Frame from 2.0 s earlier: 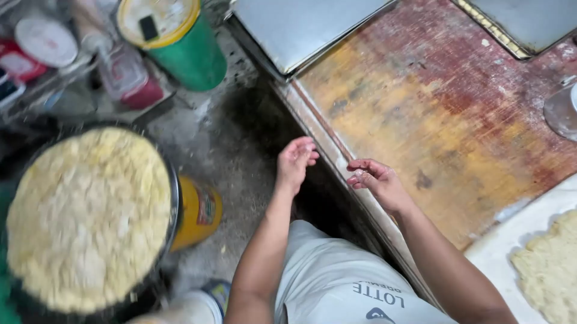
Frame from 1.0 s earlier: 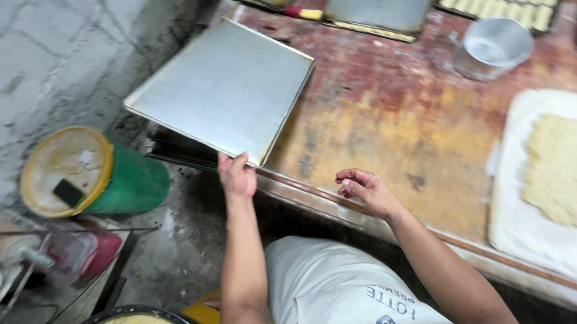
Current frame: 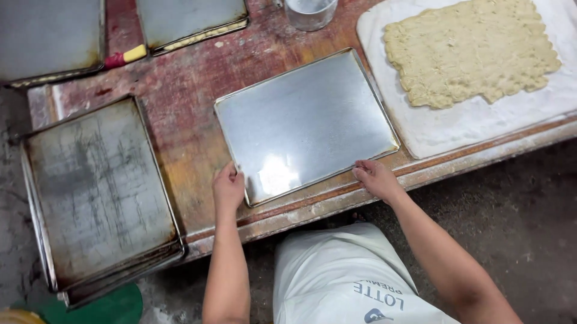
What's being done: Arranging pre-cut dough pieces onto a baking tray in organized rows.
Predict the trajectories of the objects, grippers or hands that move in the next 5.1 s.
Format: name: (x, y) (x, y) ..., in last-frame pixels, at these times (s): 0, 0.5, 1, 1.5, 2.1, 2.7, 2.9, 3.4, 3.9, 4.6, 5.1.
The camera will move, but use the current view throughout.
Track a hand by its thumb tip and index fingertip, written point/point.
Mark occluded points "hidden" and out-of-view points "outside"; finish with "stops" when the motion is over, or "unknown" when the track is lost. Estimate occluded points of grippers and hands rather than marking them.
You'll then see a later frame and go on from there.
pale dough strip: hidden hidden (417, 93) (407, 116) (373, 150) (375, 149) stops
pale dough strip: hidden hidden hidden hidden hidden hidden hidden (432, 105) (445, 116) (367, 137) (369, 137)
left hand: (241, 173)/(233, 161) (366, 127)/(364, 121) (408, 96)/(408, 93) (404, 117)/(405, 98) (368, 154)/(368, 146) (398, 162)/(376, 142) (395, 161)/(372, 145) (423, 111)/(422, 103) (411, 107)/(412, 98) (367, 149)/(356, 133) (365, 143)/(361, 138)
right hand: (357, 171)/(357, 164) (425, 131)/(424, 126) (420, 104)/(419, 101) (409, 120)/(401, 116) (377, 150)/(372, 144) (391, 165)/(376, 144) (382, 167)/(377, 143) (435, 112)/(434, 104) (441, 127)/(440, 122) (378, 139)/(373, 128) (375, 136)/(372, 133)

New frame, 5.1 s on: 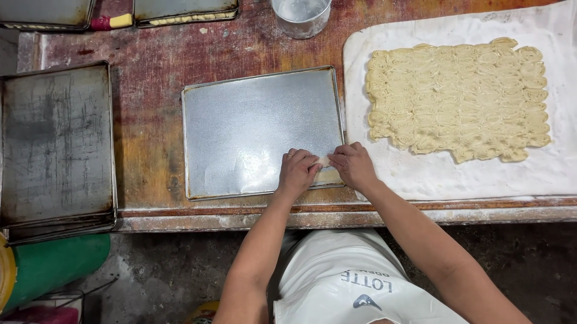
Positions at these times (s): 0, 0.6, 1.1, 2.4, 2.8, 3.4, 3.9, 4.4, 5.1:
pale dough strip: (325, 162) (323, 176) (326, 162) stops
pale dough strip: hidden hidden (414, 145) (317, 143) (319, 146) (324, 146) stops
left hand: (319, 166)/(317, 161) (328, 182)/(319, 159) (410, 144)/(412, 132) (297, 151)/(296, 140) (314, 155)/(314, 140) (329, 164)/(319, 143) (327, 160)/(315, 139) (441, 158)/(441, 149) (456, 143)/(455, 136)
right hand: (330, 163)/(330, 159) (332, 188)/(325, 157) (417, 156)/(416, 148) (349, 144)/(350, 140) (327, 151)/(324, 139) (314, 166)/(318, 145) (338, 168)/(341, 138) (469, 156)/(469, 149) (510, 176)/(509, 170)

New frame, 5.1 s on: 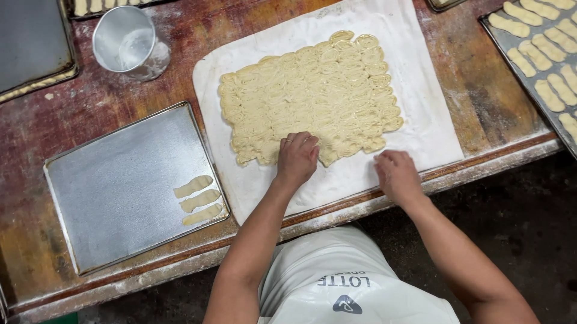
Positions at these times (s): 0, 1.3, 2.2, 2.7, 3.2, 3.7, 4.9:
pale dough strip: (379, 158) (190, 169) hidden hidden (188, 170) stops
pale dough strip: hidden hidden hidden hidden (346, 147) (388, 164) (192, 158)
left hand: (318, 148)/(316, 141) (180, 178)/(179, 169) (192, 186)/(182, 164) (212, 178)/(197, 159) (341, 145)/(345, 139) (340, 145)/(346, 136) (181, 168)/(177, 158)
right hand: (378, 165)/(376, 159) (203, 167)/(197, 157) (197, 187)/(186, 166) (230, 181)/(224, 155) (350, 157)/(345, 149) (393, 166)/(391, 166) (203, 155)/(206, 155)

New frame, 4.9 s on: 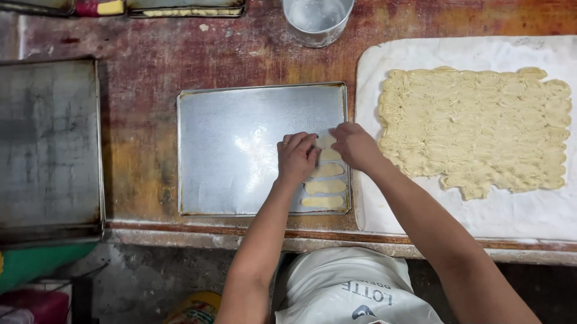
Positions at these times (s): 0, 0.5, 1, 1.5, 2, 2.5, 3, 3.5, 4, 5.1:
pale dough strip: hidden hidden hidden (465, 191) (533, 209) (434, 160) (323, 123) (324, 123) hidden (324, 121)
left hand: (317, 149)/(315, 137) (332, 152)/(326, 129) (337, 155)/(325, 131) (469, 180)/(473, 172) (477, 177)/(484, 169) (421, 158)/(427, 151) (310, 131)/(308, 118) (320, 127)/(322, 118) (336, 140)/(321, 117) (443, 167)/(449, 159)
right hand: (337, 143)/(337, 142) (331, 158)/(326, 131) (345, 173)/(350, 141) (472, 197)/(468, 190) (537, 217)/(535, 211) (440, 170)/(443, 155) (340, 122)/(337, 115) (327, 123)/(329, 120) (333, 146)/(325, 122) (445, 197)/(441, 195)

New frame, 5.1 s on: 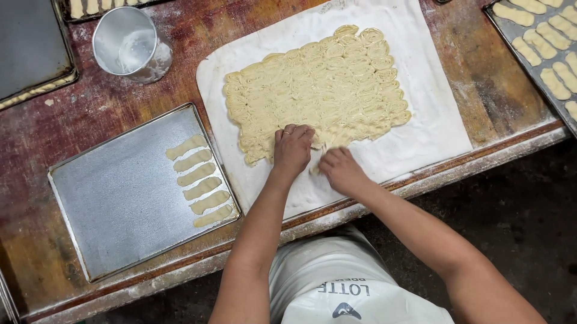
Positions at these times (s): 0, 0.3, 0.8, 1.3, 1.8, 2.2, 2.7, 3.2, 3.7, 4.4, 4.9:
pale dough strip: (317, 166) (347, 164) (267, 152) (181, 134) (186, 132) (185, 134) (178, 136) stops
pale dough strip: hidden hidden hidden hidden hidden hidden hidden hidden hidden (407, 124) (269, 121)
left hand: (310, 143)/(312, 134) (308, 141)/(310, 132) (261, 157)/(259, 138) (166, 139)/(164, 132) (173, 140)/(169, 131) (175, 138)/(174, 129) (165, 140)/(162, 121) (179, 146)/(170, 129) (304, 127)/(302, 117) (387, 124)/(394, 111) (265, 118)/(262, 111)
right hand: (321, 169)/(320, 168) (352, 167)/(350, 163) (264, 162)/(264, 146) (192, 121)/(190, 114) (193, 130)/(193, 120) (192, 139)/(187, 128) (179, 147)/(187, 126) (189, 157)/(186, 127) (348, 143)/(347, 134) (408, 127)/(409, 126) (275, 122)/(272, 109)

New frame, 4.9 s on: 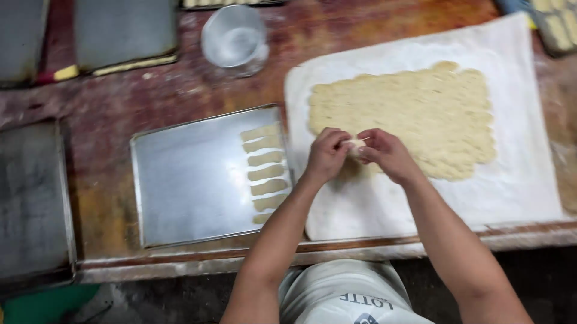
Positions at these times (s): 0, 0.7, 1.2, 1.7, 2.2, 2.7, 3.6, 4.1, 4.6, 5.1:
pale dough strip: (354, 147) (265, 121) (261, 123) stops
pale dough strip: hidden hidden hidden hidden hidden (445, 176) (315, 188) (239, 220) (235, 226) hidden
left hand: (351, 143)/(351, 136) (258, 125)/(258, 115) (255, 126)/(251, 108) (261, 137)/(253, 117) (359, 166)/(357, 150) (440, 176)/(449, 168) (314, 194)/(310, 181) (228, 224)/(229, 214) (230, 228)/(230, 219) (229, 254)/(225, 228)
right hand: (361, 150)/(360, 136) (268, 125)/(269, 114) (264, 137)/(258, 111) (261, 140)/(263, 116) (395, 179)/(398, 170) (446, 186)/(445, 181) (315, 192)/(317, 186) (251, 216)/(252, 211) (242, 228)/(244, 223) (233, 252)/(237, 225)

